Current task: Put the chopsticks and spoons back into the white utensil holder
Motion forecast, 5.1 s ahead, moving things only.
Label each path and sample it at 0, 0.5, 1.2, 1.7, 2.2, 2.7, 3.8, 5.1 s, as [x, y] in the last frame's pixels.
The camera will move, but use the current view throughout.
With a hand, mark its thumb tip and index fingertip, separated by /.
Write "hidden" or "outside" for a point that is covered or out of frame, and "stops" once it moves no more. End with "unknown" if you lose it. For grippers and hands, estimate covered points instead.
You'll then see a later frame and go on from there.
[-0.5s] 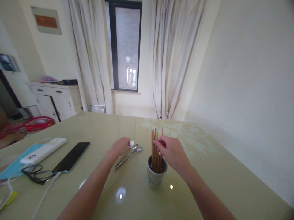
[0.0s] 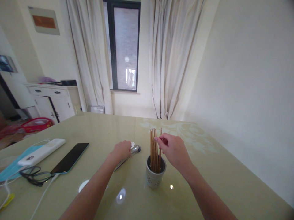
metal spoon: [127, 156] [139, 139] [159, 143] [155, 158] [152, 158] stops
metal spoon: [131, 155] [131, 155] [131, 155] [131, 156] [136, 149] [162, 142] [159, 149] hidden
white ceramic soup spoon: [132, 145] [132, 145] [132, 145] [132, 145] hidden hidden [133, 138] [159, 138]
left hand: [128, 152]/[129, 151] [143, 138]/[140, 140] [134, 152]/[133, 153] [130, 154]/[133, 154] [140, 147]/[138, 147] [156, 138]/[155, 141] [132, 142]/[134, 138] [163, 144]/[162, 133]
right hand: [156, 138]/[159, 146] [156, 134]/[156, 136] [166, 133]/[163, 139] [158, 148]/[164, 161] [159, 144]/[160, 149] [167, 130]/[164, 133] [160, 145]/[163, 155] [159, 138]/[159, 134]

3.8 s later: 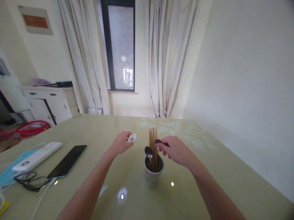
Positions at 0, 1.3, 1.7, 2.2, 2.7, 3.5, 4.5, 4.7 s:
white utensil holder: [153, 174] [153, 174] [153, 174] [153, 174] [153, 174] [180, 157] [199, 157] [199, 157]
bunch of wooden chopsticks: [154, 149] [154, 149] [154, 149] [154, 149] [154, 149] [182, 137] [202, 136] [202, 136]
metal spoon: [150, 157] [150, 157] [150, 157] [150, 157] [150, 157] [177, 142] [197, 141] [197, 141]
metal spoon: [158, 149] hidden hidden [156, 148] [156, 148] [184, 139] [206, 140] [206, 140]
white ceramic soup spoon: [131, 138] [157, 137] [163, 140] [159, 162] [158, 162] [183, 149] [205, 150] [205, 150]
left hand: [131, 142]/[133, 138] [161, 143]/[160, 132] [153, 144]/[155, 144] [152, 148]/[154, 149] [144, 157]/[141, 147] [146, 168]/[147, 162] [149, 173]/[147, 178] [148, 178]/[147, 182]
right hand: [159, 144]/[162, 154] [157, 137]/[158, 133] [165, 130]/[164, 134] [160, 153]/[159, 157] [171, 152]/[167, 148] [174, 154]/[181, 148] [151, 176]/[150, 165] [149, 179]/[147, 171]

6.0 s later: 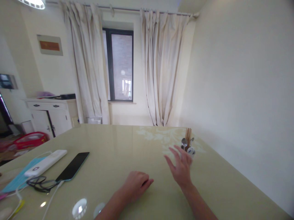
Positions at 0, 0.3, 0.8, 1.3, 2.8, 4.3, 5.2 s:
white utensil holder: [187, 158] [187, 158] [174, 159] [144, 164] [142, 167] [139, 170] [139, 170]
bunch of wooden chopsticks: [188, 139] [188, 139] [176, 140] [143, 145] [144, 146] [138, 149] [121, 130]
metal spoon: [184, 144] [184, 144] [172, 146] [140, 152] [139, 153] [134, 155] [134, 155]
metal spoon: [192, 142] [192, 142] [179, 143] [146, 145] [147, 148] hidden [142, 151]
white ceramic soup spoon: [191, 151] [191, 151] [178, 152] [146, 157] [144, 160] [137, 160] [137, 160]
left hand: [153, 180]/[146, 188] [150, 177]/[143, 185] [147, 174]/[144, 181] [145, 175]/[145, 160] [139, 173]/[140, 153] [146, 138]/[145, 141] [117, 119]/[120, 120]
right hand: [166, 157]/[169, 150] [182, 149]/[199, 147] [169, 156]/[176, 153] [140, 168]/[145, 157] [139, 173]/[143, 161] [138, 176]/[141, 162] [139, 176]/[141, 161]

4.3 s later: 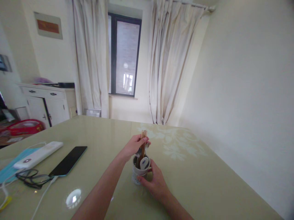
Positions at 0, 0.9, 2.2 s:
bunch of wooden chopsticks: [142, 149] [126, 127] [117, 157]
left hand: [150, 137]/[148, 140] [122, 115]/[124, 115] [123, 149]/[122, 149]

